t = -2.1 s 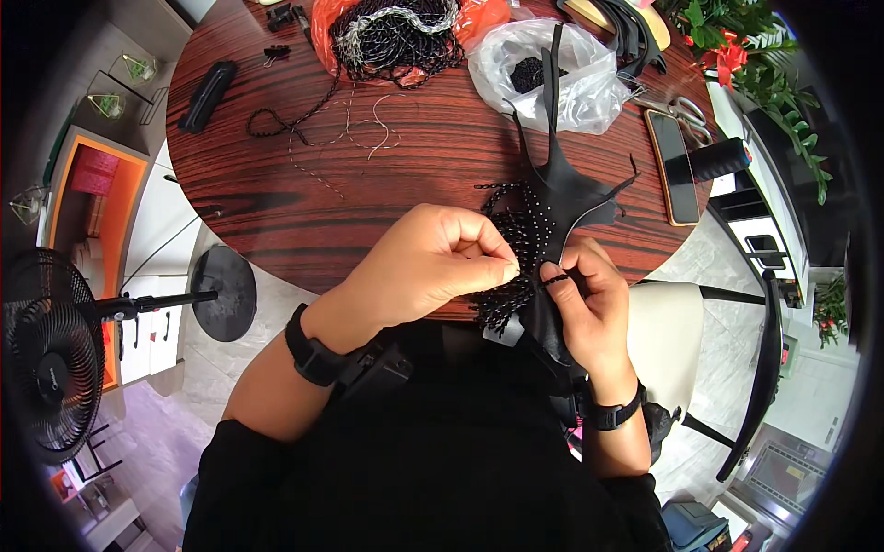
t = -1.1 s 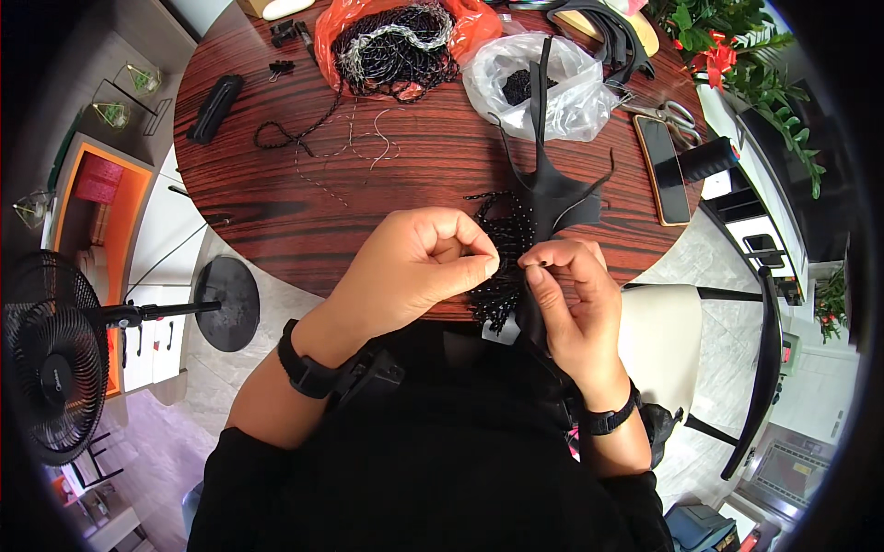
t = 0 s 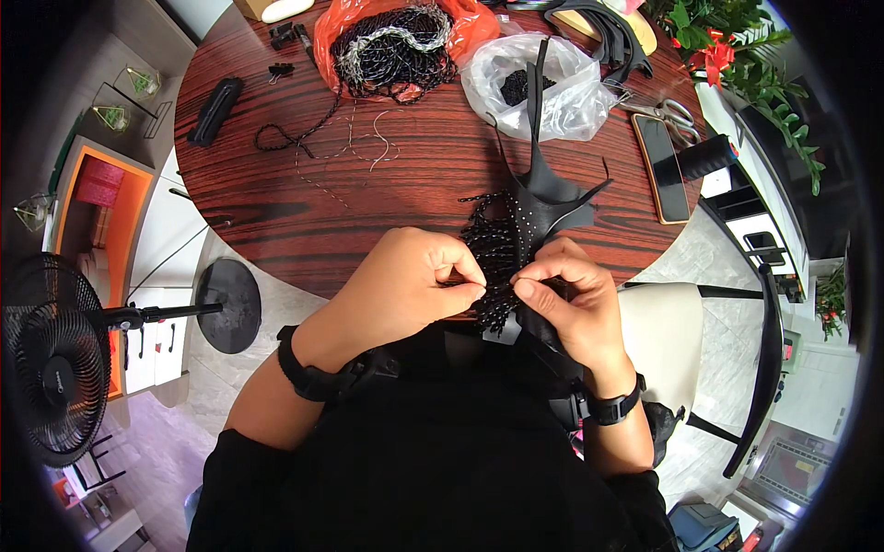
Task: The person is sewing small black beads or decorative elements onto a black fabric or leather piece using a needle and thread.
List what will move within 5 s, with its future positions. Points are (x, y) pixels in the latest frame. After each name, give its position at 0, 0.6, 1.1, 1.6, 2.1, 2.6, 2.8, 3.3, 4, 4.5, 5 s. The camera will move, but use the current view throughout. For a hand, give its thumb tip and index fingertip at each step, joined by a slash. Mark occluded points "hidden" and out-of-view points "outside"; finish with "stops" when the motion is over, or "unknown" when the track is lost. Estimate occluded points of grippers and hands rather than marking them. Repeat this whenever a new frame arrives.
black leather piece with beaded fringe: (536, 228) (533, 224) (531, 225) (541, 203) (543, 192) stops
sewing needle with black thread: hidden (528, 275) (537, 260) (547, 245) (556, 230) (560, 237) (559, 238) (557, 243) stops
left hand: (479, 292)/(481, 291) (511, 284)/(515, 276) (512, 284)/(512, 287) (533, 237)/(529, 243) (546, 230)/(551, 229) (543, 238)/(549, 237) (543, 245)/(548, 241) (541, 250)/(546, 248) stops
right hand: (520, 290)/(523, 283) (533, 281)/(536, 281) (530, 284)/(534, 287) (554, 244)/(553, 246) (563, 228)/(558, 231) (575, 252)/(591, 243) (568, 254)/(578, 244) (566, 257)/(576, 246) (567, 261)/(572, 254) (573, 257)/(583, 256) (564, 261)/(577, 253)

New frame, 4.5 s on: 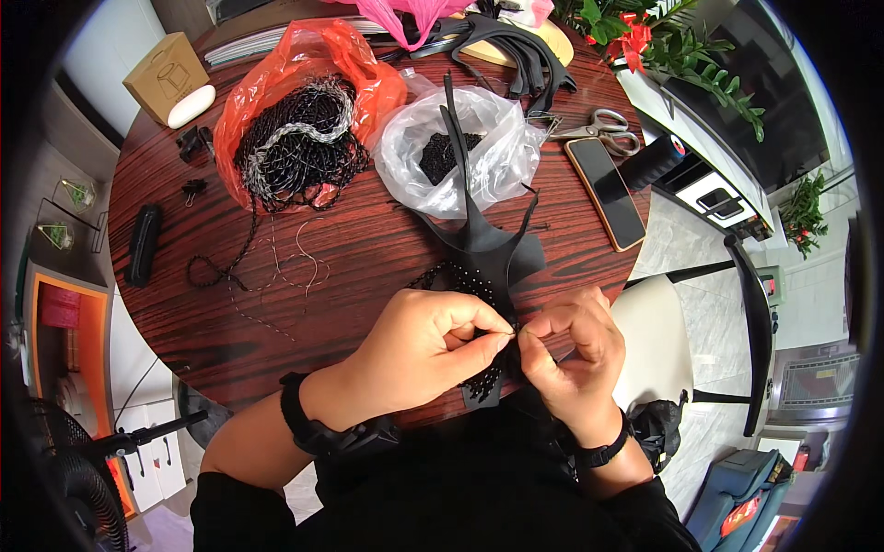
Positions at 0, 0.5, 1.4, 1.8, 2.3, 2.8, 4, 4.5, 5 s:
sewing needle with black thread: (517, 331) (512, 336) (511, 342) (509, 354) (504, 354) (494, 323) (476, 287) hidden hidden
left hand: (496, 343)/(503, 336) (497, 345)/(501, 342) (497, 351)/(501, 352) (499, 356)/(503, 354) (494, 355)/(500, 353) (482, 324)/(485, 328) (454, 291)/(465, 286) (451, 281)/(457, 282) (450, 273)/(452, 279)
right hand: (531, 335)/(542, 334) (523, 346)/(534, 338) (520, 351)/(527, 348) (618, 273)/(612, 270) (591, 304)/(583, 296) (540, 381)/(548, 363) (781, 458)/(772, 456) (790, 461)/(787, 468) (765, 502)/(759, 507)

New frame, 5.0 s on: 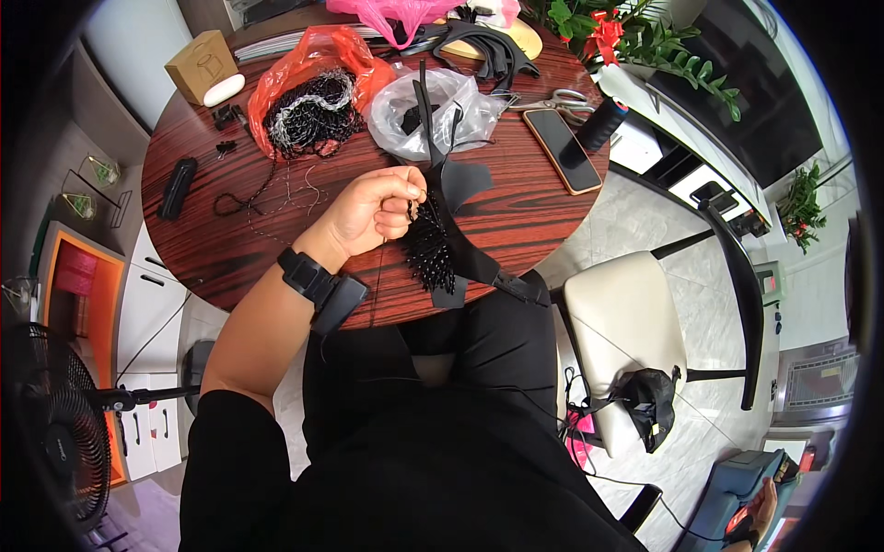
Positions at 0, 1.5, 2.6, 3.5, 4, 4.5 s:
left hand: (414, 190)/(416, 194) (445, 233)/(454, 226) (449, 238)/(456, 229) (448, 236)/(453, 234) unknown
right hand: (771, 480)/(764, 486) (466, 262)/(458, 244) (466, 264)/(457, 247) stops

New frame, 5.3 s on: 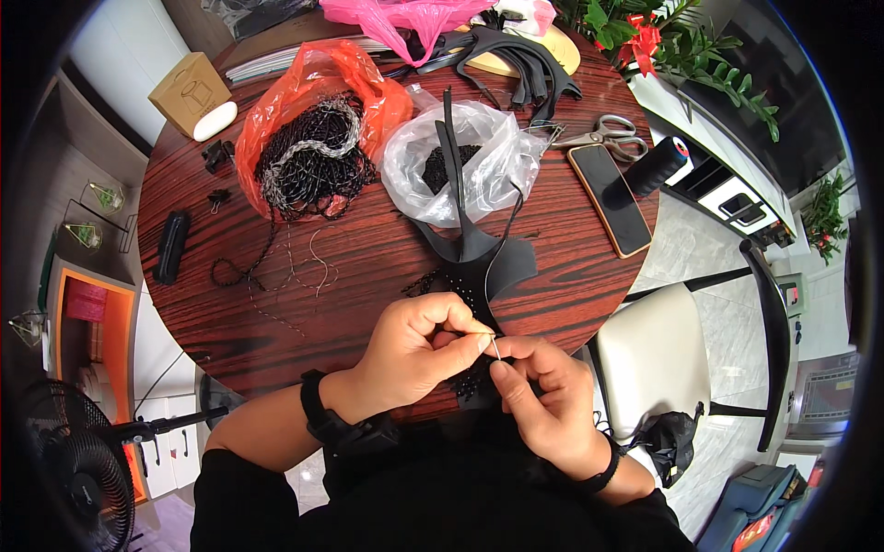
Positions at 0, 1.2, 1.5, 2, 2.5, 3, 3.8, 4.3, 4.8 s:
sewing needle with black thread: (496, 349) (497, 349) (497, 349) (494, 352) (502, 348) (495, 357) (502, 344) (522, 325) (509, 331)
right hand: (501, 370)/(494, 351) (498, 369)/(495, 353) (499, 369)/(496, 353) (496, 368)/(495, 360) (506, 360)/(506, 357) (503, 368)/(503, 361) (508, 357)/(507, 348) (520, 345)/(523, 337) (500, 351)/(513, 351)

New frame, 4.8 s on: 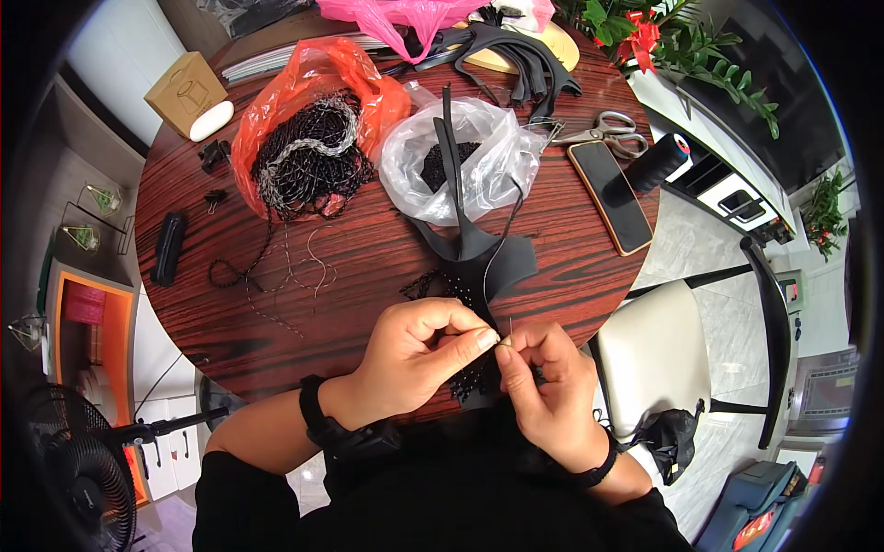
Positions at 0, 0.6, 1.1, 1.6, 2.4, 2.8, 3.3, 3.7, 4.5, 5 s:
sewing needle with black thread: (510, 331) (508, 335) (520, 325) (519, 321) (511, 325) (514, 313) (537, 320) (509, 341) stops
left hand: (484, 338)/(485, 343) (487, 329)/(494, 336) (495, 357)/(508, 330) (498, 357)/(509, 338) (488, 335)/(494, 342) (491, 336)/(494, 347) (483, 336)/(505, 332) (486, 338)/(506, 322) stops
right hand: (501, 351)/(514, 351) (501, 355)/(506, 353) (515, 348)/(512, 344) (513, 347)/(522, 351) (509, 351)/(517, 344) (514, 335)/(517, 330) (533, 347)/(530, 336) (513, 357)/(506, 338) stops

